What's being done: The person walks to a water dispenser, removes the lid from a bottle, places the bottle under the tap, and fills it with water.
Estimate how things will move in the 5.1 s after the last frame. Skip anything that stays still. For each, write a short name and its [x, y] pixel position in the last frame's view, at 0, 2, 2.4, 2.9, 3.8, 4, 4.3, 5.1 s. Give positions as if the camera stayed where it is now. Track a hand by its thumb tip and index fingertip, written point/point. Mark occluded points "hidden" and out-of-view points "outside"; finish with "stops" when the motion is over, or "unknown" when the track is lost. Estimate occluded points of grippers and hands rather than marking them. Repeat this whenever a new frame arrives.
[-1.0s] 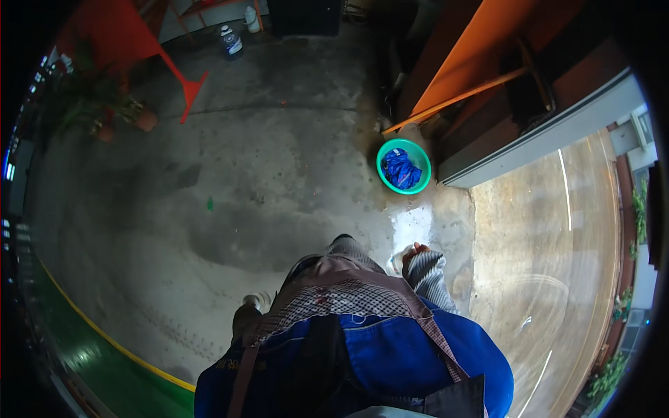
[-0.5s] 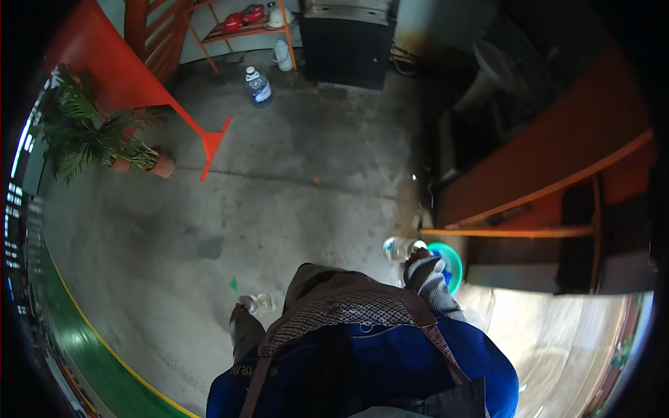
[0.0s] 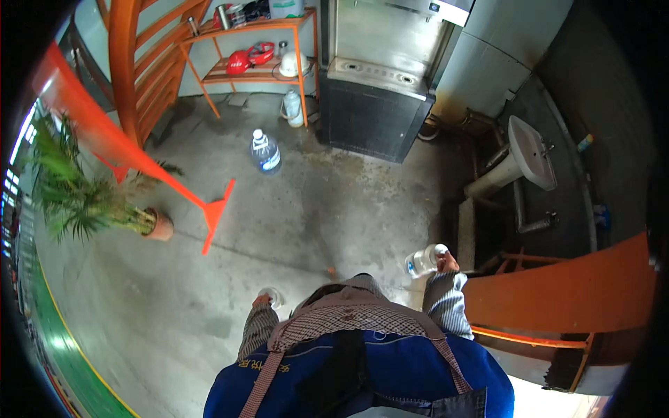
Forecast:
clear plastic bottle with blue logo: [423, 261] [417, 63] [411, 47] [377, 27] [364, 43] [362, 49] [357, 58] [344, 82]
white tethered bottle lid: [441, 251] [422, 55] [418, 42] [400, 39] [369, 37] [366, 34] [363, 48] [380, 70]
clear bottle with silver cap: [271, 298] [403, 65] [409, 66] [406, 59] [401, 47] stops
left hand: [268, 294]/[270, 298] [399, 59]/[402, 58] [409, 61]/[409, 58] [384, 42]/[375, 27] [366, 49]/[364, 35] [362, 55]/[360, 40] [358, 62]/[356, 51] [353, 74]/[347, 74]
right hand: [448, 251]/[438, 257] [428, 51]/[427, 50] [427, 41]/[426, 39] [381, 17]/[389, 9] [375, 40]/[372, 34] [368, 41]/[362, 26] [367, 51]/[358, 43] [373, 72]/[387, 67]

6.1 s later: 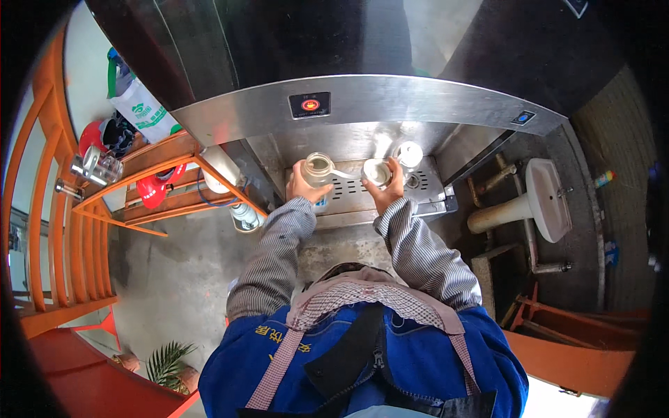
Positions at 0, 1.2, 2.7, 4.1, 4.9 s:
white tethered bottle lid: [376, 172] [336, 195] [363, 180] [355, 181] [362, 187]
left hand: [331, 189]/[309, 165] [226, 235]/[177, 178] outside [328, 185]/[319, 139] [326, 199]/[294, 173]
right hand: [364, 182]/[391, 159] [330, 199]/[338, 190] [358, 183]/[369, 171] [348, 183]/[350, 179] [358, 187]/[358, 186]

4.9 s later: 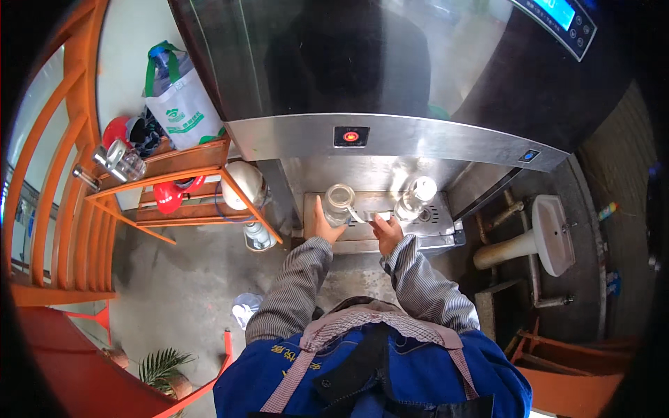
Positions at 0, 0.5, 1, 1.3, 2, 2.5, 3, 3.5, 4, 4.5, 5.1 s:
clear plastic bottle with blue logo: [338, 206] [353, 215] [410, 324] [433, 386] outside [468, 416] outside outside outside stops
white tethered bottle lid: [380, 216] [407, 221] [523, 255] [569, 290] [586, 318] [600, 328] [606, 339] [607, 339] [608, 343] stops
left hand: [345, 225]/[317, 197] [360, 230]/[339, 201] [405, 332]/[399, 265] [410, 377]/[423, 338] [414, 406]/[444, 409] [434, 386]/outside [452, 398]/outside [464, 400]/outside unknown
right hand: [377, 216]/[376, 215] [416, 227]/[404, 215] [550, 283]/[509, 211] [578, 330]/[568, 233] [581, 361]/[596, 255] [594, 359]/[618, 272] [596, 374]/[631, 283] [607, 347]/[631, 287] [602, 363]/[633, 288] [604, 359]/[631, 290] [603, 368]/[637, 291]

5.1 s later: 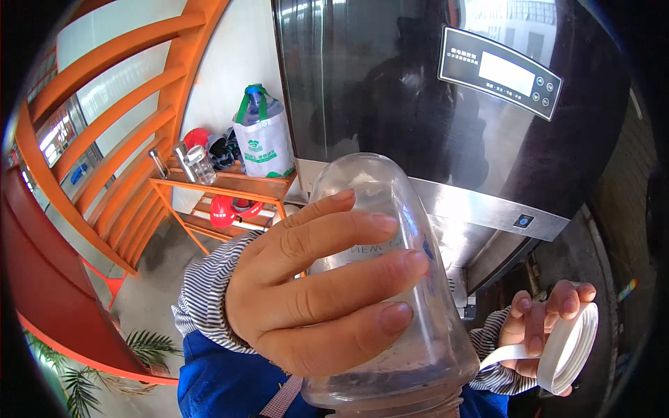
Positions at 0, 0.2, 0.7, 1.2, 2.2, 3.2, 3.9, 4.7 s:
clear plastic bottle with blue logo: [386, 284] [385, 282] [393, 300] [379, 286] [343, 295] [368, 262] stops
white tethered bottle lid: [570, 348] [569, 347] [564, 345] [447, 286] [392, 289] [406, 270] [400, 266] [396, 268]
left hand: [392, 321]/[394, 304] [390, 321]/[396, 306] [380, 317]/[396, 280] [377, 309]/[377, 264] [356, 287]/[344, 279] [359, 266]/[351, 242] [354, 281]/[354, 257] [358, 338]/[360, 322]
right hand: [566, 379]/[592, 282] [571, 376]/[595, 282] [547, 400]/[581, 274] [462, 292]/[443, 277] [393, 283]/[386, 287] [406, 265]/[404, 269] [406, 264]/[400, 267] [405, 266]/[398, 269]

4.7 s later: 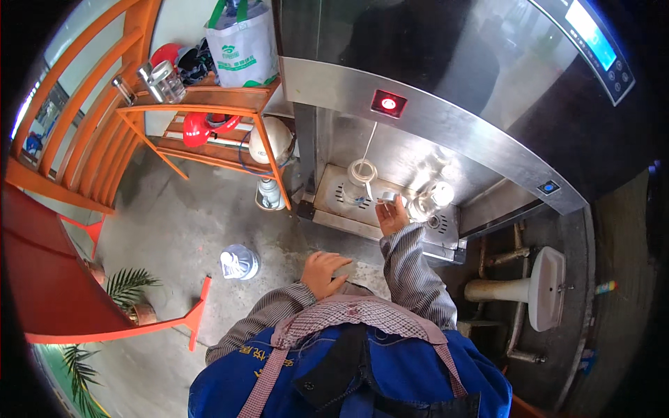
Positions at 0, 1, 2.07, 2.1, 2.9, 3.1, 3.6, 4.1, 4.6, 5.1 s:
left hand: [345, 278]/[348, 260] [372, 253]/[377, 235] outside outside unknown

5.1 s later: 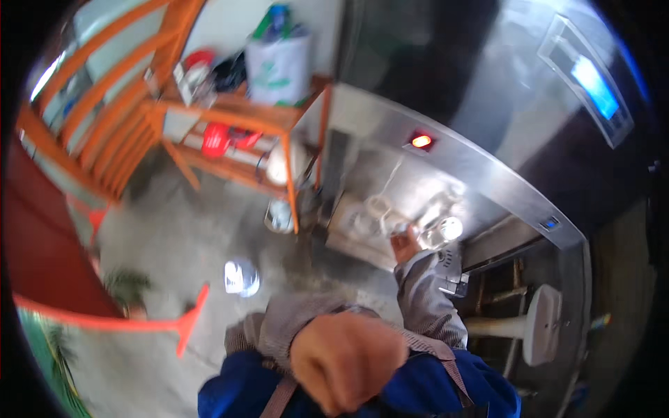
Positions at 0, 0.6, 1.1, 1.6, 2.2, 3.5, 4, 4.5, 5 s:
left hand: [329, 416]/[343, 407] outside outside [353, 268]/[359, 248] [343, 275]/[349, 272] [340, 268]/[346, 264] stops

